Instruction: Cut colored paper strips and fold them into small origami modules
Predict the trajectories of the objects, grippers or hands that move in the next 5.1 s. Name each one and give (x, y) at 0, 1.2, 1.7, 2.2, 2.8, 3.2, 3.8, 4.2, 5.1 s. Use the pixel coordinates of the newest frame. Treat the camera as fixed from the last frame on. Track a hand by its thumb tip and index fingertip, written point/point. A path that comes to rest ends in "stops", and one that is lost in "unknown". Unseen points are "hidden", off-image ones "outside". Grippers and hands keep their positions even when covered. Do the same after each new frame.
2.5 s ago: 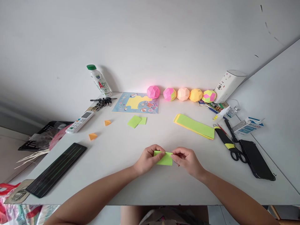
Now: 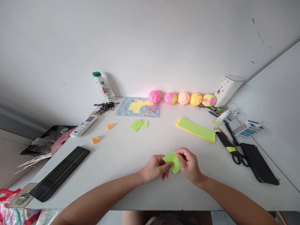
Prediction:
small folded green paper: (172, 161) (171, 168) (169, 172) (167, 163) (173, 170) (175, 165) (174, 156) (173, 155) (138, 125)
left hand: (174, 163)/(170, 169) (169, 161)/(164, 163) (166, 168)/(164, 169) (164, 159)/(160, 161) (168, 165)/(166, 165) (169, 162)/(167, 162) (170, 160)/(168, 162) (170, 160)/(164, 164) (139, 128)/(137, 133)
right hand: (178, 154)/(178, 158) (171, 163)/(170, 160) (173, 166)/(173, 170) (179, 155)/(178, 155) (174, 163)/(174, 168) (177, 157)/(178, 163) (172, 162)/(172, 149) (172, 162)/(172, 152) (187, 140)/(185, 136)

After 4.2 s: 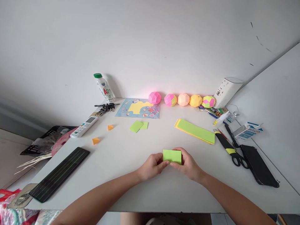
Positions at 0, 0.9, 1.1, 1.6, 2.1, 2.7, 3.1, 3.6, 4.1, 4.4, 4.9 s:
small folded green paper: (172, 156) (138, 127) stops
green paper strip: (197, 131) (197, 131) (197, 131) (198, 131) (199, 130) (198, 131) (179, 159) (168, 162) (168, 157) (166, 156) (168, 164)
left hand: (169, 161)/(163, 166) (139, 130)/(137, 134) (141, 135)/(142, 136) (156, 144)/(158, 145) (156, 144)/(157, 145) (156, 143)/(157, 144) (160, 149)/(169, 149) (163, 148)/(169, 150) (168, 163)/(174, 167) (165, 155)/(174, 159) (170, 167)/(174, 171)
right hand: (172, 163)/(172, 153) (186, 141)/(184, 137) (191, 138)/(191, 132) (197, 136)/(193, 136) (197, 136)/(193, 134) (196, 134)/(193, 137) (182, 147)/(183, 149) (177, 160)/(170, 155) (175, 158)/(174, 157) (173, 159)/(177, 162) (174, 158)/(173, 153)

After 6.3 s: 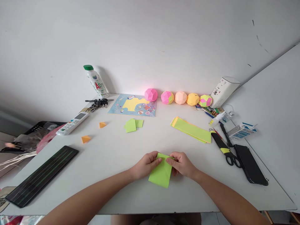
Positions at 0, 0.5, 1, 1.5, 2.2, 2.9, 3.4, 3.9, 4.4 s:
green paper strip: (161, 171) (161, 171) (161, 169) (161, 169) (160, 169) (160, 174) (161, 177) (169, 161) (170, 156)
right hand: (166, 160)/(170, 164) (166, 160)/(170, 164) (167, 158)/(170, 164) (167, 158)/(171, 165) (167, 159)/(170, 164) (165, 161)/(168, 164) (165, 159)/(167, 164) (175, 149)/(176, 153) (179, 145)/(179, 150)

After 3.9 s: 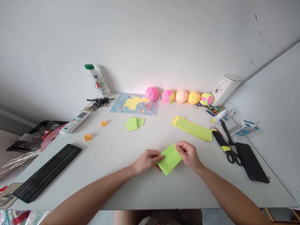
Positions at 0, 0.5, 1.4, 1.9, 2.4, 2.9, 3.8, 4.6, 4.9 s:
green paper strip: (170, 159) (171, 154) (170, 152) (170, 151) (171, 148) (168, 145) (167, 180) (163, 171) (163, 176)
left hand: (165, 156)/(165, 162) (162, 152)/(159, 157) (165, 155)/(162, 160) (167, 161)/(162, 167) (165, 154)/(161, 162) (159, 146)/(159, 153) (165, 165)/(163, 169) (159, 158)/(157, 162) (164, 161)/(163, 164)
right hand: (176, 147)/(177, 151) (180, 143)/(180, 148) (181, 142)/(181, 146) (182, 142)/(181, 146) (182, 142)/(181, 145) (180, 142)/(180, 146) (167, 165)/(167, 167) (172, 156)/(171, 156) (167, 161)/(168, 165)

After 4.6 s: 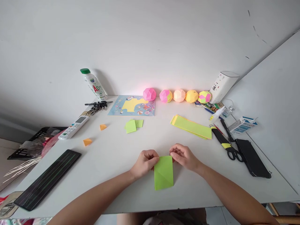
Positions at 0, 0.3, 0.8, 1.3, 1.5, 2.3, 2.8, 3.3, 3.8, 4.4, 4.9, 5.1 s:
green paper strip: (164, 172) (164, 176) (172, 149) (159, 164) (161, 163) (163, 167) (164, 169) (164, 164) (165, 163) (165, 164) (166, 168) (167, 168)
left hand: (159, 159)/(157, 163) (164, 161)/(164, 164) (159, 154)/(159, 163) (161, 155)/(168, 153) (163, 155)/(170, 156) (167, 169)/(174, 169) (167, 172)/(175, 162) (167, 166)/(171, 163) (168, 164)/(170, 165) (168, 164)/(170, 165) (170, 167)/(173, 172) (170, 168)/(172, 171)
right hand: (172, 156)/(171, 156) (168, 162)/(168, 165) (183, 151)/(180, 153) (166, 176)/(163, 177) (167, 166)/(164, 170) (168, 161)/(164, 161) (165, 164)/(167, 166) (167, 160)/(167, 163) (168, 158)/(169, 162) (168, 158)/(169, 162) (166, 159)/(165, 162) (166, 159)/(165, 163)

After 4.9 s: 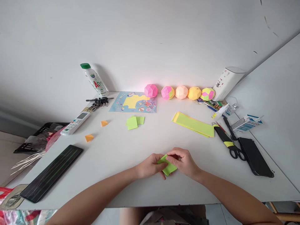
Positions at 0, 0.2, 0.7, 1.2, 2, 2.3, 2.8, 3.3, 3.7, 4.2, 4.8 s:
green paper strip: (168, 166) (168, 166) (170, 161) (169, 161) (167, 159) (167, 163) (167, 172) (169, 170) (174, 160) (172, 157) (172, 154)
left hand: (171, 165)/(174, 169) (172, 165)/(173, 169) (167, 154)/(167, 158) (164, 152)/(162, 158) (165, 155)/(160, 160) (165, 158)/(160, 162) (166, 166)/(162, 168) (169, 161)/(163, 166) (166, 162)/(161, 167) (172, 169)/(170, 166) (170, 162)/(169, 168)
right hand: (167, 157)/(166, 159) (168, 156)/(167, 161) (173, 151)/(173, 156) (174, 151)/(174, 156) (174, 150)/(175, 156) (174, 151)/(172, 152) (168, 159)/(169, 164) (170, 155)/(171, 161) (178, 146)/(179, 152) (177, 146)/(177, 151) (177, 144)/(177, 150)

